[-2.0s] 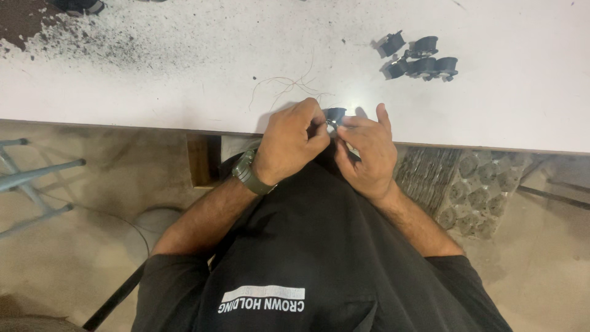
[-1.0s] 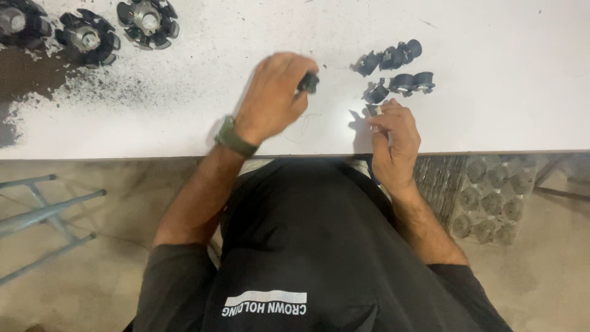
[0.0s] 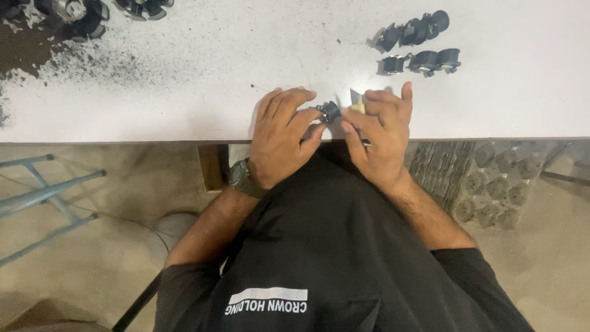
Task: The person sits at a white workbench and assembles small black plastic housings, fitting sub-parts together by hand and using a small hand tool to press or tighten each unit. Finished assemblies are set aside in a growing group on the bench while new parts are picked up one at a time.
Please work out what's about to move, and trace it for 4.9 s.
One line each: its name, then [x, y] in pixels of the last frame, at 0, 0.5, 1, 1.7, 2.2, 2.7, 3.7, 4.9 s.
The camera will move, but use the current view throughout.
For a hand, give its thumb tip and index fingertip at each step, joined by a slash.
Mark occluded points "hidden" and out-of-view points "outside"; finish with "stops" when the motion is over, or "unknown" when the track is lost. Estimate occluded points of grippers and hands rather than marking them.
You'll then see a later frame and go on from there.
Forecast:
small knife with taped handle: [358, 104] [349, 142] [345, 140] [341, 138] [339, 138] [339, 144] [337, 97] [345, 129]
left hand: [319, 128]/[317, 116] [319, 125]/[318, 117] [315, 125]/[315, 119] [314, 124]/[313, 120] [317, 129]/[315, 128] [312, 123]/[310, 121] [303, 122]/[302, 114] [315, 130]/[310, 125]
right hand: [345, 124]/[347, 112] [339, 134]/[341, 126] [337, 134]/[339, 127] [332, 134]/[334, 127] [329, 133]/[331, 125] [330, 138]/[331, 135] [323, 128]/[327, 106] [339, 139]/[341, 130]

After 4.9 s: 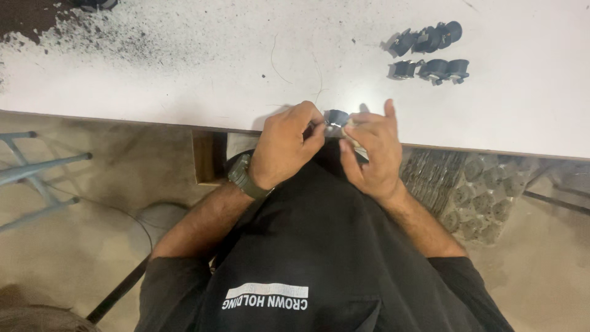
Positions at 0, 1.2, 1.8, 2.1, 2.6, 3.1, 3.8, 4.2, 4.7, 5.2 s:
small knife with taped handle: [350, 129] [384, 111] outside [245, 173] [405, 94] [385, 104] [351, 103] stops
small black coil housing: [336, 121] [389, 85] hidden hidden hidden hidden hidden hidden hidden hidden
round black stator with metal hub: outside outside outside outside [299, 54] [332, 92] stops
left hand: [321, 127]/[316, 121] [308, 95]/[307, 87] [132, 104]/[122, 100] outside [295, 81]/[311, 9] [344, 116]/[347, 94] [327, 100]/[327, 90] [330, 95]/[328, 86] stops
right hand: [344, 139]/[347, 129] [385, 111]/[392, 108] outside [251, 179]/[251, 170] [402, 99]/[402, 97] [379, 108]/[390, 104] [347, 105]/[353, 97] stops

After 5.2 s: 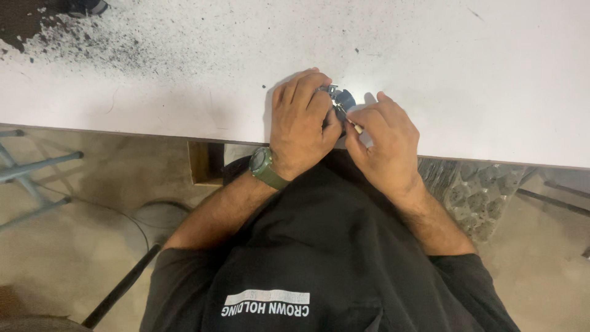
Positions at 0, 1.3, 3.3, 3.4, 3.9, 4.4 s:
small knife with taped handle: [353, 124] [359, 114] [442, 78] [446, 76] [460, 83] [357, 117]
round black stator with metal hub: [330, 111] [331, 114] [426, 82] [429, 79] [437, 76] [441, 75]
round black stator with metal hub: hidden hidden outside outside [333, 102] [337, 106]
left hand: [329, 111]/[328, 103] [327, 116]/[332, 106] outside outside [293, 134]/[341, 87] [330, 116]/[322, 99]
right hand: [350, 123]/[354, 118] [353, 112]/[361, 108] [436, 81]/[449, 75] [440, 80]/[452, 77] [453, 87]/[471, 84] [348, 116]/[360, 107]

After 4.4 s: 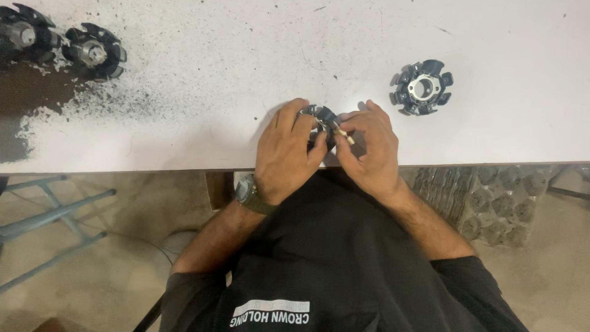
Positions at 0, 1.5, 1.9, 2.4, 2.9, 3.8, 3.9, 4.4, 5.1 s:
small knife with taped handle: [345, 135] [340, 137] [351, 130] [344, 129] [339, 139] [336, 142] [341, 140] [421, 91] [440, 90]
round black stator with metal hub: [315, 129] [319, 127] [316, 131] [311, 130] [320, 135] [325, 136] [330, 136] [407, 99] [423, 96]
round black stator with metal hub: [94, 53] [94, 53] [94, 53] [94, 53] [94, 53] [94, 53] [94, 53] [107, 51] [315, 134]
left hand: [321, 137]/[312, 122] [318, 132]/[314, 123] [301, 127]/[292, 116] [303, 129]/[304, 126] [309, 126]/[307, 115] [314, 143]/[315, 131] [316, 144]/[316, 130] [160, 67]/[67, 33] [325, 166]/[329, 101]
right hand: [338, 135]/[346, 126] [336, 137]/[337, 129] [346, 131]/[351, 123] [339, 128]/[342, 122] [333, 138]/[334, 131] [329, 134]/[329, 130] [336, 133]/[336, 127] [420, 96]/[427, 92] [438, 96]/[446, 93]

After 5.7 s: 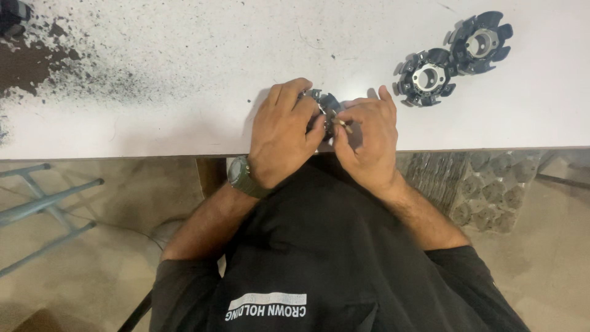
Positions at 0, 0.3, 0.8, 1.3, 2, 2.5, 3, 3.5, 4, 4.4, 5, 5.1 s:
small knife with taped handle: [342, 124] [343, 125] [341, 125] [341, 128] [337, 124] [355, 124] [349, 116] [348, 116] [340, 129] [341, 126] [338, 132] [339, 133]
round black stator with metal hub: [316, 115] [316, 117] [314, 116] [316, 115] [314, 118] [316, 122] [316, 121] [316, 121] [321, 126] [320, 126] [325, 125] [325, 126]
left hand: [320, 121]/[313, 111] [319, 123]/[311, 111] [319, 125]/[315, 116] [318, 117]/[311, 112] [312, 117]/[308, 114] [288, 106]/[275, 103] [315, 112]/[308, 103] [305, 111]/[306, 105] [312, 114]/[312, 105] [310, 118]/[310, 109] [311, 127]/[313, 117] [313, 128]/[314, 118]

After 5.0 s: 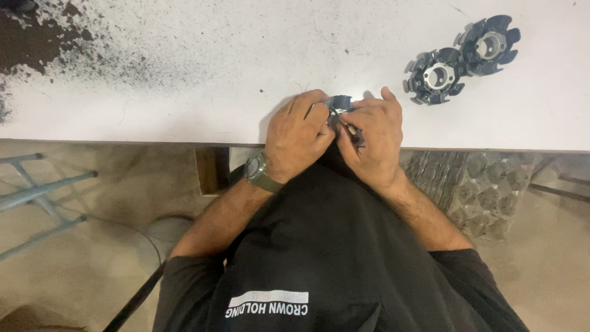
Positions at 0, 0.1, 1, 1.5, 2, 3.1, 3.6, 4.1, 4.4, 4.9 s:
small knife with taped handle: [348, 126] [349, 127] [434, 82] [441, 80] [448, 94] [356, 109] [353, 117] [355, 115] [357, 116] [359, 119]
round black stator with metal hub: [336, 118] [336, 119] [421, 87] [426, 86] [428, 85] stops
round black stator with metal hub: [11, 3] [22, 4] [149, 22] [206, 30] [353, 83] [342, 85] [344, 85] [345, 89] stops
right hand: [341, 124]/[347, 115] [340, 123]/[346, 115] [432, 91]/[440, 87] [438, 86]/[448, 84] [442, 93]/[459, 90] [355, 113]/[361, 102] [348, 117]/[353, 107] [350, 116]/[356, 108] [351, 115]/[357, 107] [351, 117]/[361, 109]

